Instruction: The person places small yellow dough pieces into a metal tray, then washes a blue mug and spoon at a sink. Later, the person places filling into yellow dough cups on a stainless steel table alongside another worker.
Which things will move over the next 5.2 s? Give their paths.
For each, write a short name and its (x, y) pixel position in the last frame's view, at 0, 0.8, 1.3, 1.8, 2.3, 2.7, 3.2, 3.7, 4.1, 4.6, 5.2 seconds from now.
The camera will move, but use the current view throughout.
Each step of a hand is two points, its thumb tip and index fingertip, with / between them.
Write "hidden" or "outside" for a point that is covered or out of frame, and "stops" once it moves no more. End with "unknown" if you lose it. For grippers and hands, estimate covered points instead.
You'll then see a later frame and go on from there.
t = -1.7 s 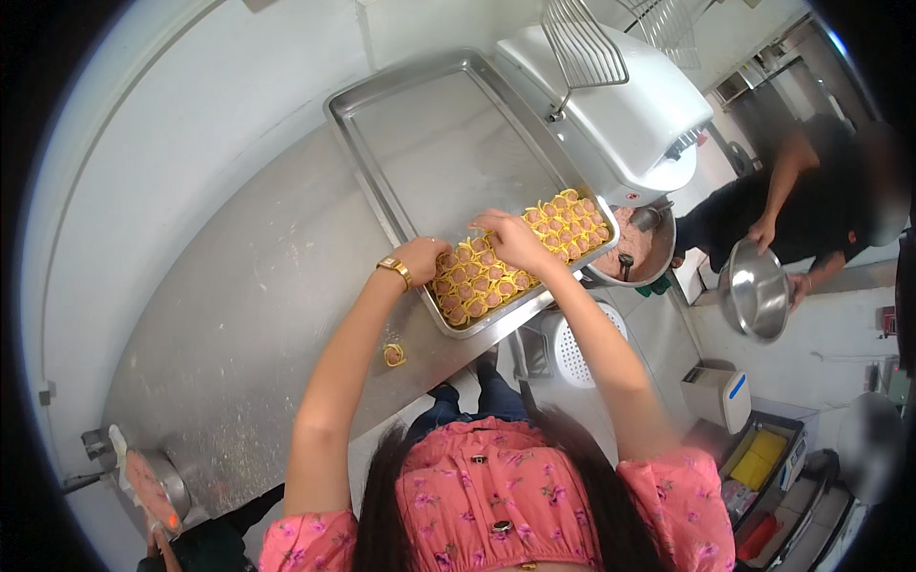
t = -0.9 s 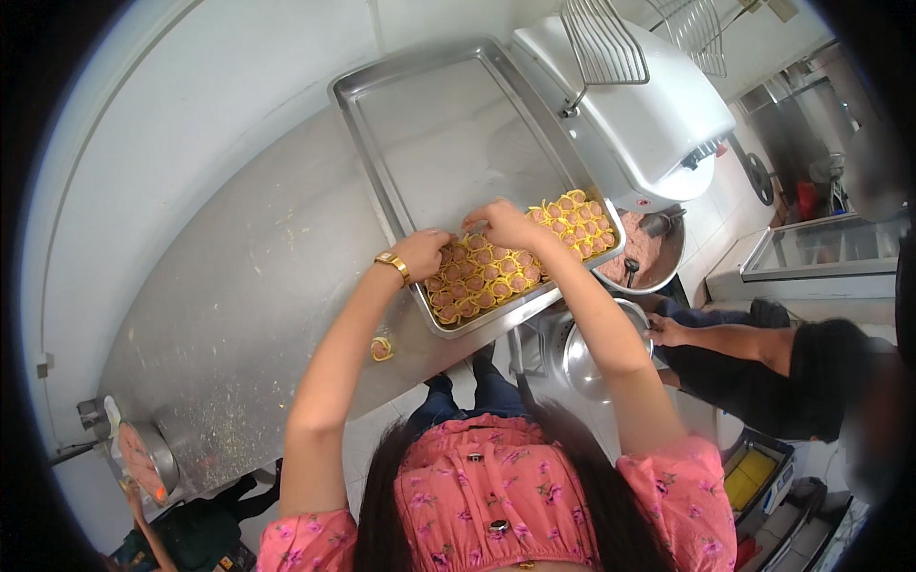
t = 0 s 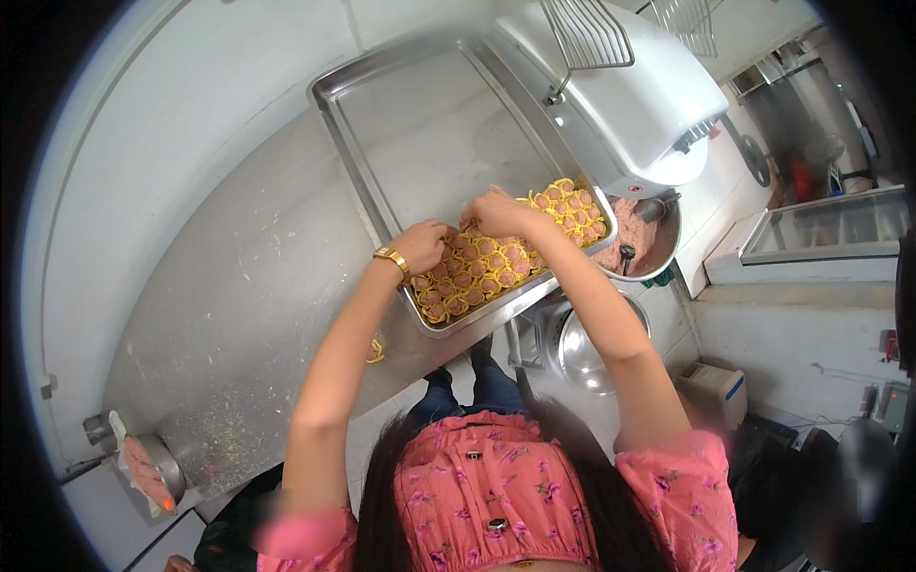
left hand: (436, 241)/(452, 232) (443, 233)/(459, 223) (449, 235)/(460, 229) (475, 222)/(485, 215) (474, 220)/(480, 213) (478, 220)/(484, 217) (490, 215)/(496, 211) (505, 206)/(511, 201) (506, 205)/(510, 198) (515, 202)/(517, 199) (525, 202)/(520, 203)
right hand: (482, 224)/(467, 220) (490, 216)/(471, 209) (493, 221)/(482, 218) (517, 199)/(500, 197) (515, 210)/(494, 210) (512, 213)/(502, 210) (522, 210)/(511, 202) (543, 192)/(528, 183) (541, 192)/(524, 188) (538, 192)/(524, 184) (547, 192)/(536, 188)

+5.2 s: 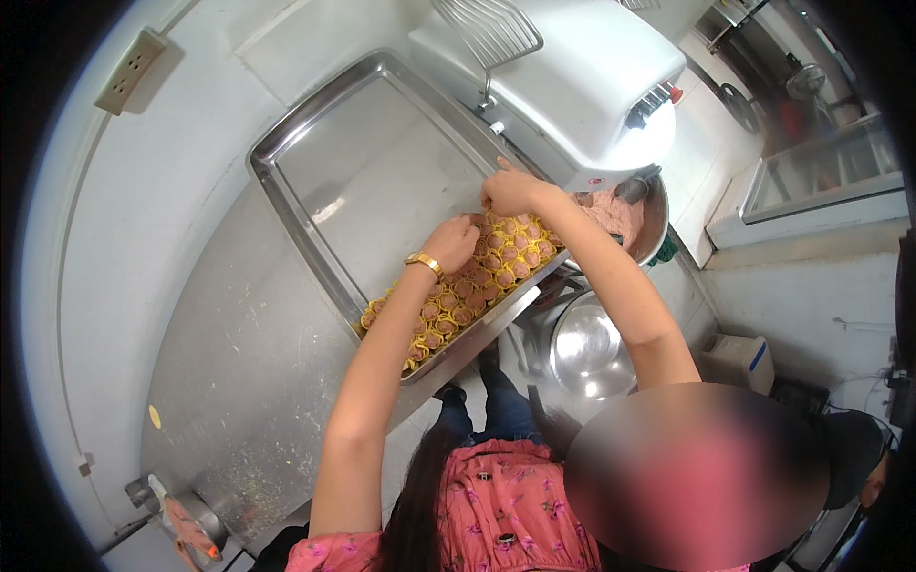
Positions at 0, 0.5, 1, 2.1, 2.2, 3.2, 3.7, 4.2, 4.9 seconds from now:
filled yellow dough cup: hidden hidden hidden (357, 414) (356, 415) (499, 174) (508, 197) (508, 198) (526, 167)
left hand: (473, 226)/(472, 226) (486, 213)/(488, 200) (484, 218)/(487, 209) (316, 414)/(317, 396) (320, 414)/(321, 397) (373, 348)/(380, 329) (390, 362)/(389, 338) (396, 352)/(397, 325) (492, 218)/(513, 204)
right hand: (498, 208)/(487, 206) (508, 192)/(498, 188) (504, 201)/(503, 200) (365, 410)/(350, 385) (363, 412)/(349, 390) (510, 176)/(494, 172) (517, 190)/(504, 189) (517, 189)/(509, 185) (537, 170)/(515, 156)

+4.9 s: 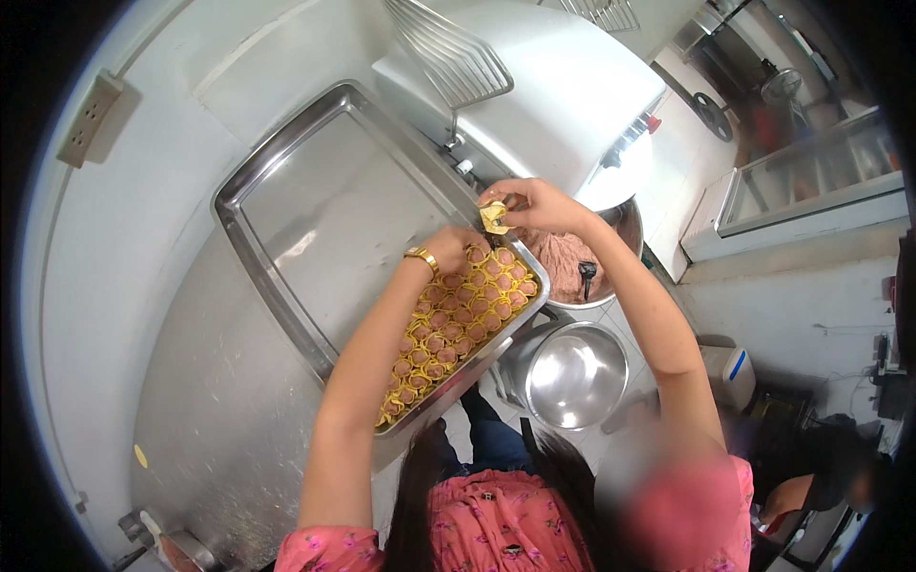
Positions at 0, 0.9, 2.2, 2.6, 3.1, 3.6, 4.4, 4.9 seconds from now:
large metal tray: (375, 255) (375, 255) (375, 255) (370, 254) (375, 313) stops
filled yellow dough cup: (495, 216) (477, 251) (473, 239) stops
left hand: (461, 263)/(483, 247) (446, 254)/(461, 243) (425, 221)/(419, 202) (283, 287)/(263, 284) (325, 404)/(330, 405) (438, 285)/(444, 262) (418, 294)/(421, 263) (437, 267)/(449, 246)
right hand: (506, 218)/(484, 203) (487, 242)/(478, 237) (563, 298)/(563, 280) (487, 333)/(491, 319) (529, 318)/(528, 304) (523, 343)/(533, 322) (511, 350)/(525, 326) (515, 349)/(525, 325)

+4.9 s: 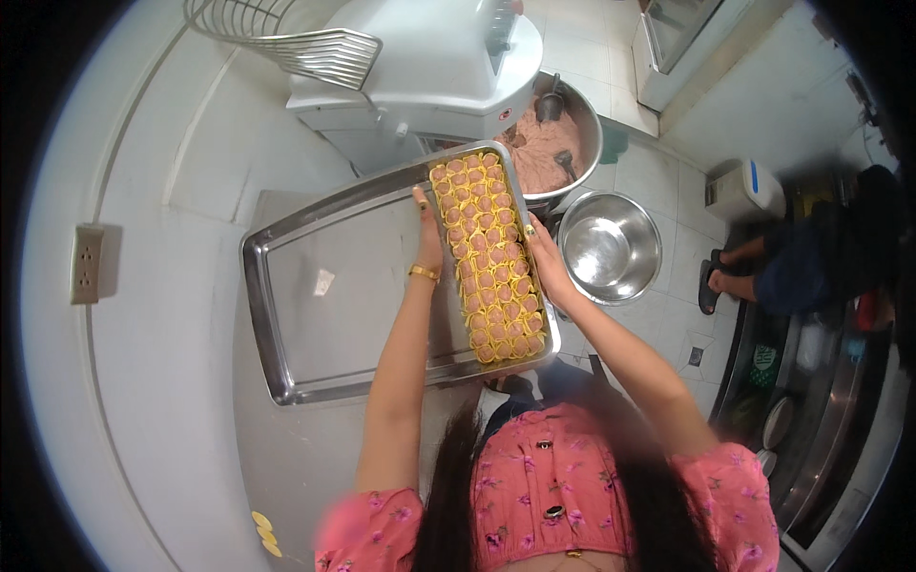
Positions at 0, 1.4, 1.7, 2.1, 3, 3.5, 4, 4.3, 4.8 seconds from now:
large metal tray: (401, 279) (389, 287) (383, 290) (367, 277) (360, 267) stops
left hand: (421, 201)/(426, 189) (406, 382)/(388, 379) (406, 375)/(397, 370) (347, 362)/(345, 368) (359, 403)/(352, 398) (524, 501)/(523, 499) (591, 487)/(589, 486) (547, 501)/(543, 500) (520, 516)/(512, 515)
right hand: (530, 235)/(529, 216) (529, 244)/(524, 239) (517, 277)/(521, 275) (491, 281)/(495, 280) (531, 160)/(529, 166) (497, 137)/(489, 137) (444, 150)/(431, 149) (408, 169)/(394, 175) (378, 239)/(360, 247)

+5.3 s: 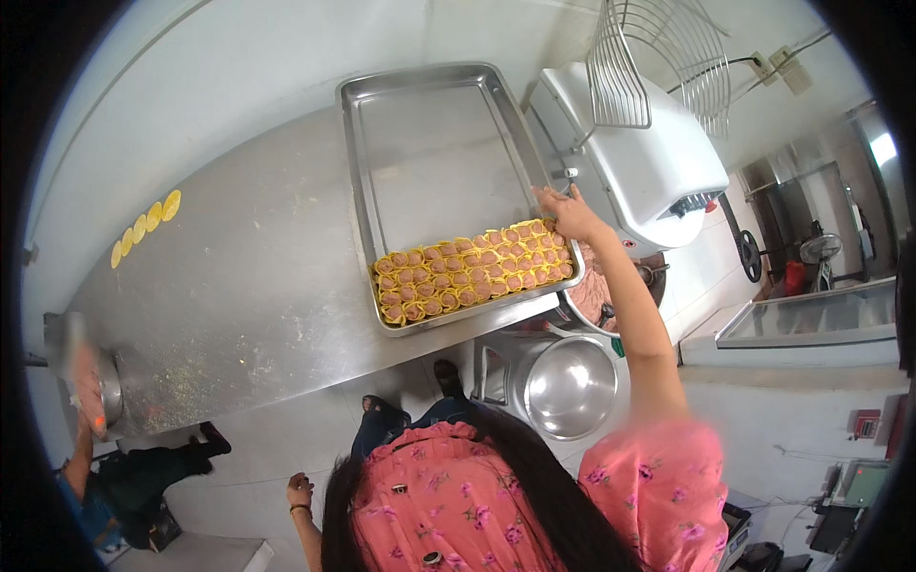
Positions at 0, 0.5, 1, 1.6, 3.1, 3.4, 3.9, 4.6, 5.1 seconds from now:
left hand: (304, 477)/(302, 471) (353, 500)/(350, 494) (358, 498)/(354, 494) (363, 503)/(359, 497) (380, 516)/(376, 511) (380, 516)/(375, 511) (386, 516)/(381, 511) (290, 463)/(284, 454) (224, 392)/(220, 378)
right hand: (557, 220)/(537, 189) (552, 224)/(522, 209) (545, 224)/(518, 221) (520, 225)/(497, 218) (456, 239)/(428, 239) (441, 240)/(415, 241) (416, 242)/(389, 241) (335, 323)/(310, 312) (154, 465)/(139, 442)

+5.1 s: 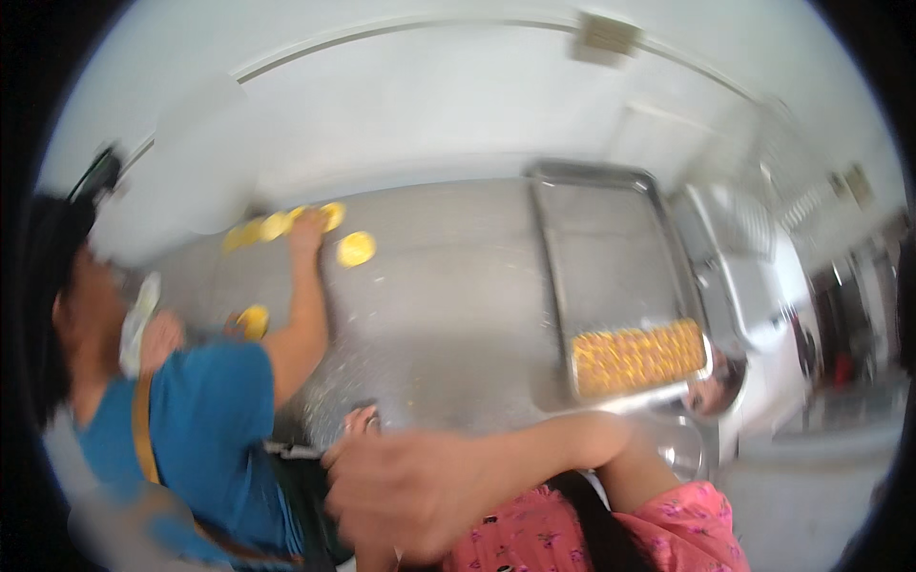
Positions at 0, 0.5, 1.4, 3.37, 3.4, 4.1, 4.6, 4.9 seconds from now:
left hand: (376, 427)/(375, 412) (394, 406)/(396, 391) (586, 421)/(594, 420) (714, 539)/(716, 536) (715, 542)/(717, 538) (720, 554)/(721, 553) (725, 551)/(726, 551) (726, 545)/(726, 540)
right hand: (394, 518)/(381, 492) outside (580, 549)/(584, 545) unknown

